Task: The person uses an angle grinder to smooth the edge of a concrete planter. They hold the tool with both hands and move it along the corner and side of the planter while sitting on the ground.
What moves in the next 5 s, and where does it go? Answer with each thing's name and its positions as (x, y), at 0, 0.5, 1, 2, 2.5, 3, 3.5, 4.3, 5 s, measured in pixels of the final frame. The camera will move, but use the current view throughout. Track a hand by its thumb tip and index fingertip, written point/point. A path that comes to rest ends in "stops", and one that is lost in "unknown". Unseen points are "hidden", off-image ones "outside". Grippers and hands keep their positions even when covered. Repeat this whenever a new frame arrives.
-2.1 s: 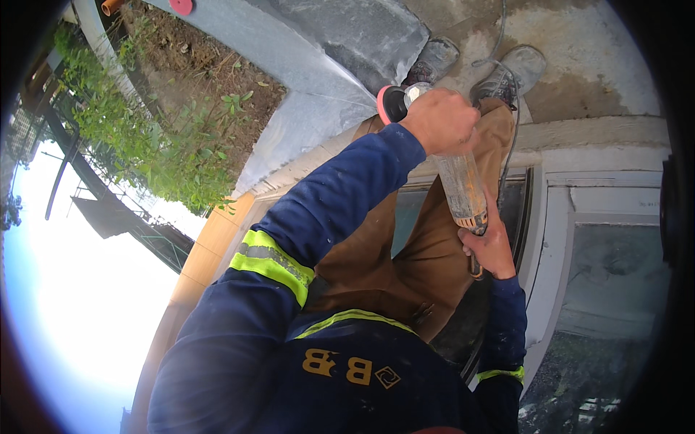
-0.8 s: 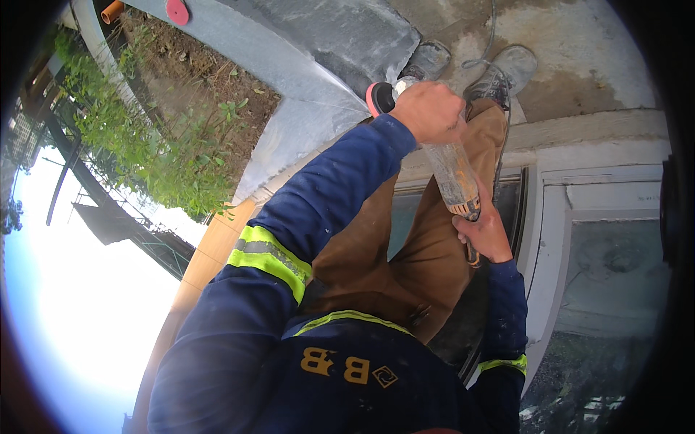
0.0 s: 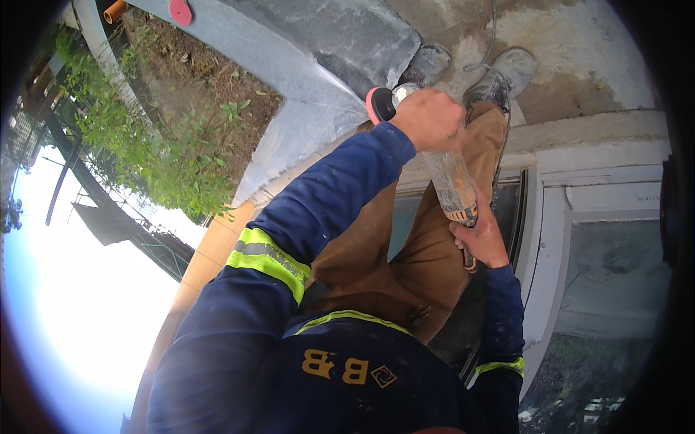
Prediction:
orange angle grinder with pink pad: (443, 163) (439, 161) (437, 162) hidden hidden hidden hidden (458, 85) (451, 105)
left hand: (453, 127)/(441, 122) (450, 125)/(440, 120) (450, 125)/(439, 120) (466, 412)/(491, 394) unknown
right hand: (455, 225)/(469, 177) (454, 227)/(467, 177) (454, 228)/(469, 178) (522, 358)/(572, 294) unknown

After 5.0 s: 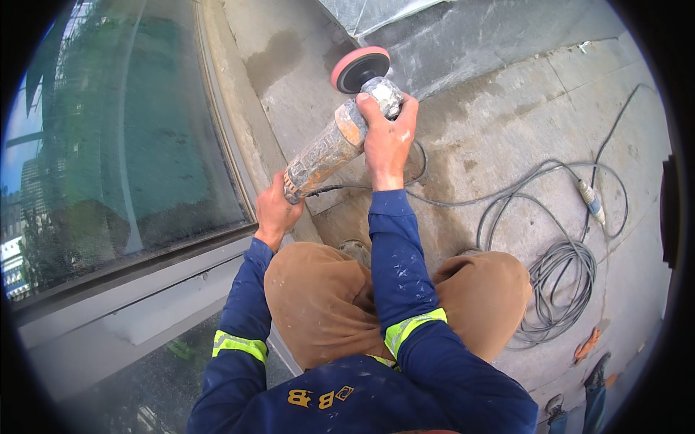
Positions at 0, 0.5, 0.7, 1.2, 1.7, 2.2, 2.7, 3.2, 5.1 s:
orange angle grinder with pink pad: (331, 146) (330, 142) (329, 147) (345, 143) (343, 130) (337, 130) (351, 130) (345, 126) (356, 126)
left hand: (300, 193)/(288, 170) (299, 191)/(287, 167) (301, 193)/(289, 169) (306, 190)/(294, 164) (297, 181)/(286, 151) (299, 181)/(287, 153) (303, 181)/(293, 153) (306, 179)/(295, 151) (309, 177)/(299, 151)
right hand: (361, 94)/(390, 90) (366, 89)/(391, 89) (361, 92)/(390, 88) (382, 85)/(401, 88) (388, 75)/(406, 77) (382, 76)/(402, 78) (395, 76)/(409, 80) (394, 71)/(412, 74) (400, 72)/(417, 75)

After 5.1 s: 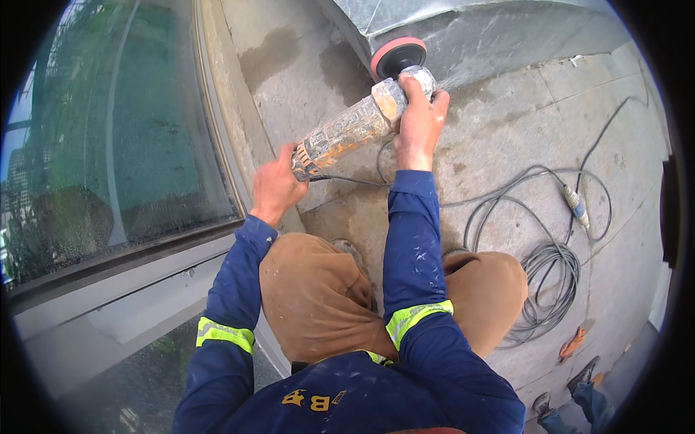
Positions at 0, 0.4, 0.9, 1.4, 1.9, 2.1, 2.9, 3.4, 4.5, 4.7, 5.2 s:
orange angle grinder with pink pad: (354, 124) (344, 125) (354, 122) (351, 118) (355, 116) (361, 117) (340, 121) (348, 121) (355, 118) stops
left hand: (302, 174)/(294, 146) (299, 174)/(290, 146) (299, 175)/(290, 147) (299, 171)/(291, 143) (302, 171)/(293, 142) (303, 172)/(294, 141) (286, 175)/(279, 146) (291, 173)/(283, 143) (296, 172)/(288, 142) stops
right hand: (403, 73)/(416, 77) (397, 71)/(415, 74) (402, 69)/(416, 74) (403, 66)/(418, 72) (408, 65)/(424, 69) (413, 63)/(427, 70) (394, 67)/(409, 71) (400, 66)/(413, 71) (406, 62)/(422, 68) stops

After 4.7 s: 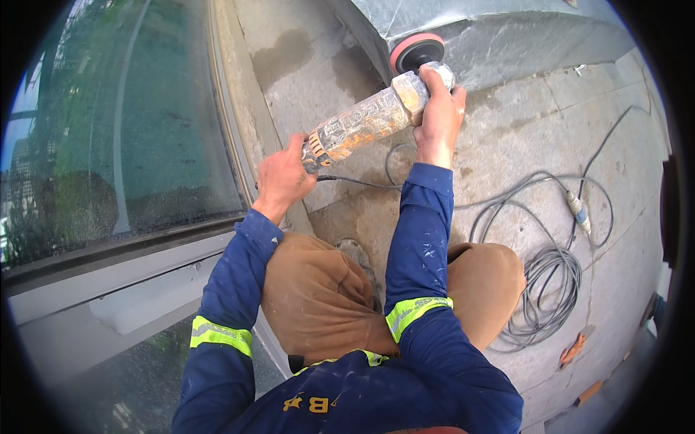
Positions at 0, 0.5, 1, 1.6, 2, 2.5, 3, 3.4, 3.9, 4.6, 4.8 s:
orange angle grinder with pink pad: (371, 117) (369, 115) (367, 117) (363, 116) (360, 115) (340, 130) (353, 127) (348, 126) (352, 122) (351, 123) (357, 124)
left hand: (311, 169)/(305, 139) (310, 168)/(305, 139) (308, 168)/(301, 140) (301, 170)/(295, 142) (302, 169)/(296, 143) (297, 185)/(290, 158) (307, 183)/(300, 153) (305, 183)/(297, 151) (307, 181)/(298, 150) stops
right hand: (424, 65)/(437, 73) (423, 64)/(434, 72) (421, 66)/(433, 72) (412, 64)/(425, 71) (409, 61)/(425, 68) (382, 75)/(409, 80) (394, 75)/(419, 80) (393, 73)/(417, 78) (399, 70)/(420, 78) stops

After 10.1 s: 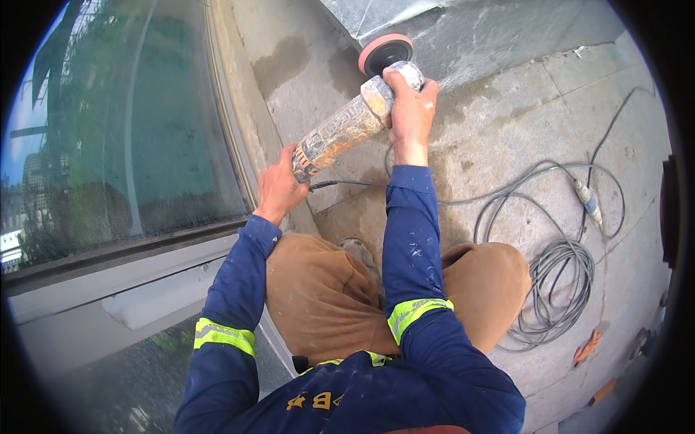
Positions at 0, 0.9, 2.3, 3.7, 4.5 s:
orange angle grinder with pink pad: (347, 123) (348, 118) (357, 118) (370, 113) (360, 108)
left hand: (304, 176)/(295, 145) (307, 171)/(299, 140) (312, 172)/(304, 139) (315, 168)/(309, 133) (309, 159)/(302, 125)
right hand: (387, 70)/(410, 75) (391, 64)/(415, 70) (398, 64)/(417, 67) (412, 61)/(425, 68) (409, 56)/(424, 61)

